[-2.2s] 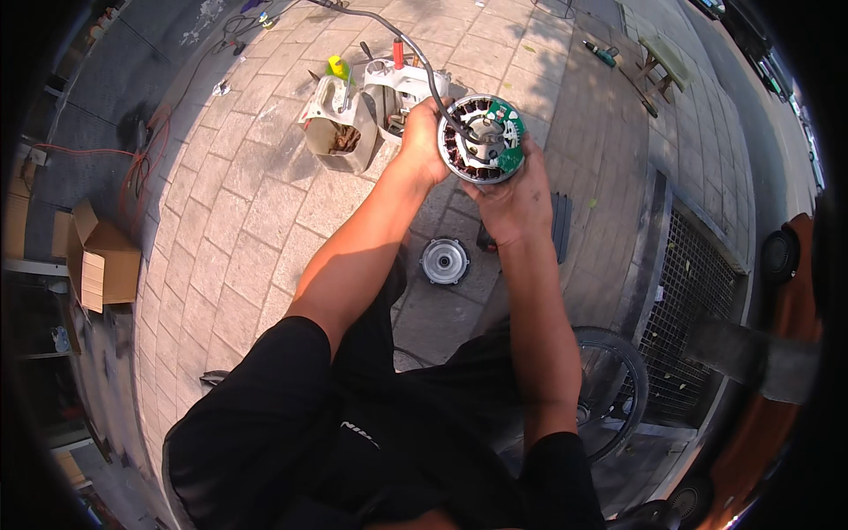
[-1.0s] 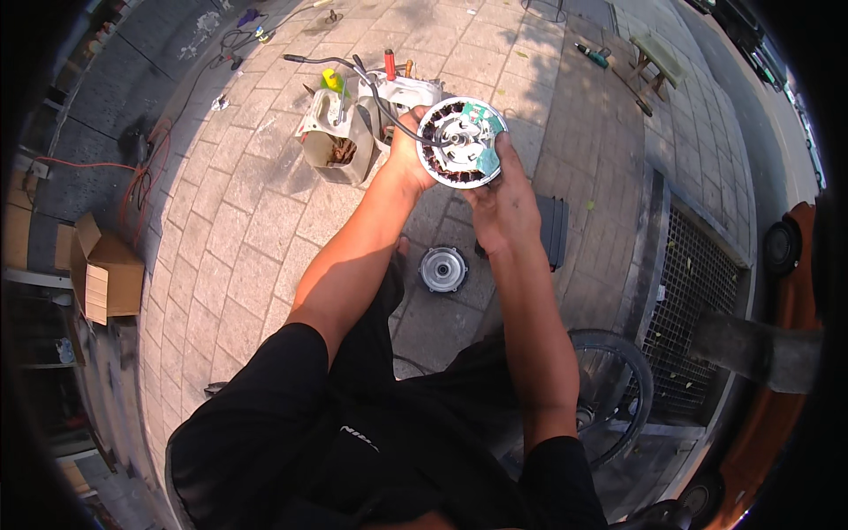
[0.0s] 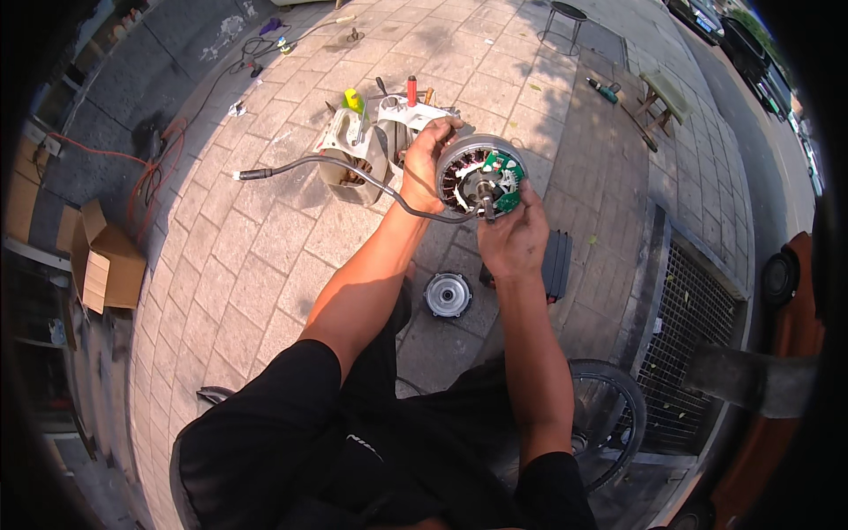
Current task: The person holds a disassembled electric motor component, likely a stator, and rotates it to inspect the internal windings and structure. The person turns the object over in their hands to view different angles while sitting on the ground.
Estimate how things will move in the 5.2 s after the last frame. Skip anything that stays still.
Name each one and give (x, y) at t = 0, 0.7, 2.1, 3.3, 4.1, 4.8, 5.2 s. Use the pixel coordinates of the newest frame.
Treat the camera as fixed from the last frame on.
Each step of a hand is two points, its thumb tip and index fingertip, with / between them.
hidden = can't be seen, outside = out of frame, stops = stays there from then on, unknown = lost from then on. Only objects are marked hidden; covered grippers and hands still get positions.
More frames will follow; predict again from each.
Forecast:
left hand: (442, 123)/(458, 124) (441, 124)/(456, 127) (452, 142)/(473, 148) (453, 137)/(477, 147) (464, 149)/(486, 166) (456, 132)/(480, 148) (457, 126)/(474, 141)
right hand: (526, 183)/(503, 163) (523, 181)/(504, 163) (523, 179)/(503, 172) (503, 170)/(489, 179) (522, 169)/(497, 192) (522, 175)/(500, 177) (525, 181)/(507, 173)

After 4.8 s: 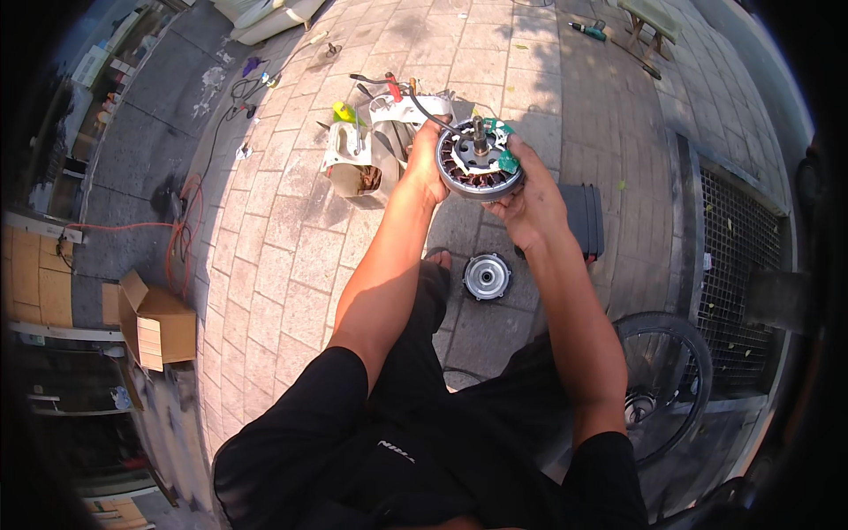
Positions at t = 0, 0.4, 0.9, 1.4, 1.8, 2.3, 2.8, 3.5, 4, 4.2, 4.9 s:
hub motor core with green circuit board and cable: (480, 159) (483, 157) (471, 148) (455, 152) (449, 165) (453, 177) (463, 166) (480, 168) stops
left hand: (442, 114)/(471, 123) (440, 108)/(463, 117) (419, 116)/(455, 111) (400, 123)/(438, 105) (390, 134)/(435, 113) (399, 145)/(446, 125) (408, 133)/(459, 115) (435, 127)/(470, 118) (430, 129)/(472, 118) (432, 130)/(471, 120) (439, 149)/(454, 117)
right hand: (515, 138)/(496, 146) (521, 144)/(503, 140) (491, 145)/(495, 148) (445, 176)/(501, 128) (436, 201)/(493, 134) (427, 217)/(504, 145) (446, 212)/(512, 136) (458, 208)/(518, 138) (456, 202)/(516, 134) (455, 200)/(517, 136) (455, 195)/(518, 135)

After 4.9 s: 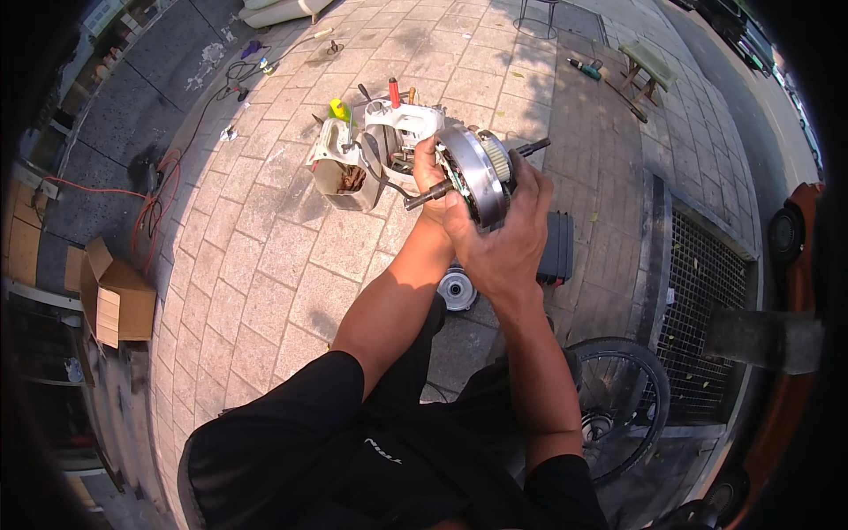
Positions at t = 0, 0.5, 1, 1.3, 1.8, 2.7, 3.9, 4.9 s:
left hand: (437, 156)/(454, 129) (436, 143)/(462, 134) (430, 138)/(462, 132) (432, 137)/(465, 134) (433, 137)/(464, 135) (428, 136)/(465, 134) (415, 134)/(464, 128) (422, 135)/(467, 131)

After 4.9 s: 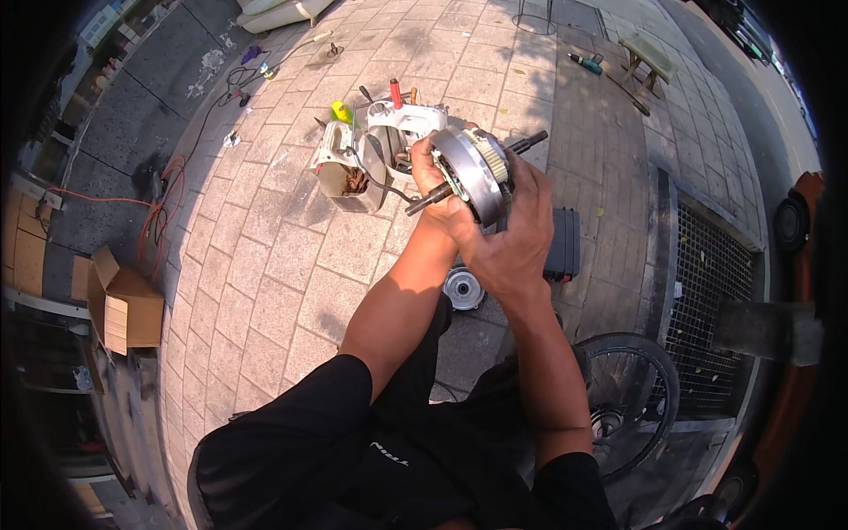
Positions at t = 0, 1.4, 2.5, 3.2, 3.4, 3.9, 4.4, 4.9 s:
hub motor core with green circuit board and cable: (469, 175) (505, 171) (508, 172) (507, 172) (507, 171) (504, 170) (502, 169) (487, 166)
left hand: (426, 135)/(470, 130) (463, 132)/(497, 133) (470, 134)/(499, 135) (469, 135)/(499, 134) (469, 135)/(498, 134) (465, 133)/(495, 134) (460, 133)/(493, 132) (445, 131)/(488, 126)
right hand: (453, 208)/(509, 152) (535, 171)/(531, 158) (544, 173)/(532, 170) (545, 170)/(533, 175) (544, 172)/(533, 174) (541, 176)/(527, 163) (531, 180)/(525, 158) (494, 197)/(529, 154)

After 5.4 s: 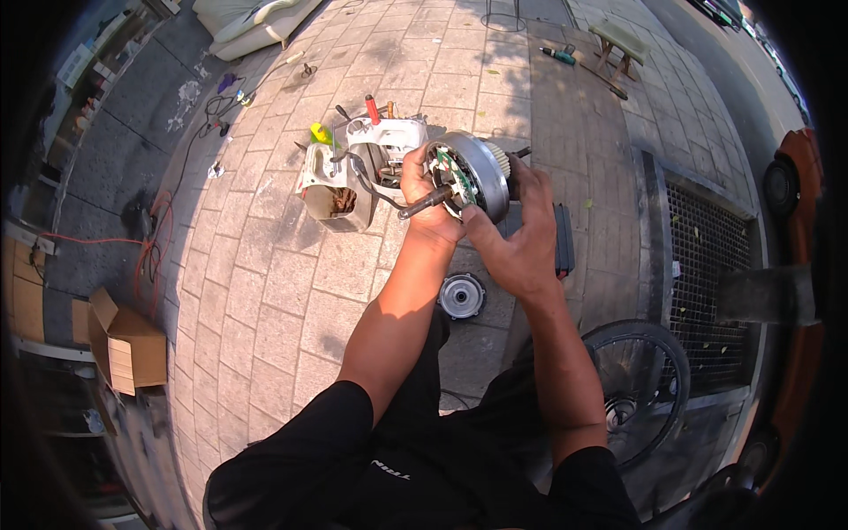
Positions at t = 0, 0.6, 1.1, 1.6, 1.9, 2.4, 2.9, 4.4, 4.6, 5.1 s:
right hand: (473, 214)/(512, 158) (474, 211)/(510, 160) (470, 212)/(512, 157) (465, 216)/(507, 160) (463, 216)/(504, 160) (462, 213)/(503, 160) (472, 207)/(510, 159) (476, 203)/(514, 160) (467, 212)/(512, 156) (470, 271)/(489, 246)

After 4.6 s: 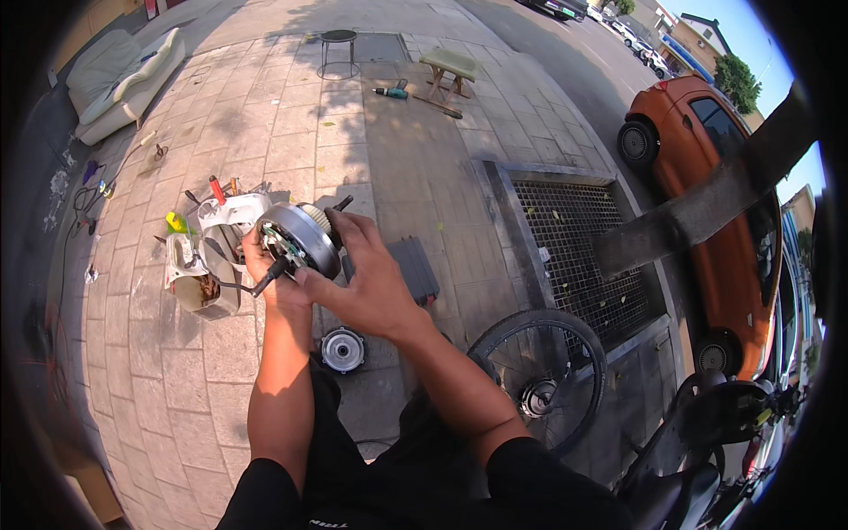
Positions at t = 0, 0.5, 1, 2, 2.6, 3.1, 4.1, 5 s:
hub motor core with green circuit board and cable: (298, 242) (302, 238) (314, 237) (287, 250) (280, 247) (280, 246) (283, 239) (287, 239)
left hand: (254, 226)/(281, 207) (251, 219)/(277, 205) (251, 214)/(280, 204) (238, 225)/(271, 209) stops
right hand: (310, 275)/(340, 212) (317, 331)/(325, 305) (308, 483)/(286, 462) (293, 284)/(322, 222) (286, 278)/(310, 221) (286, 277)/(309, 222) (295, 268)/(315, 214) (297, 263)/(320, 214)

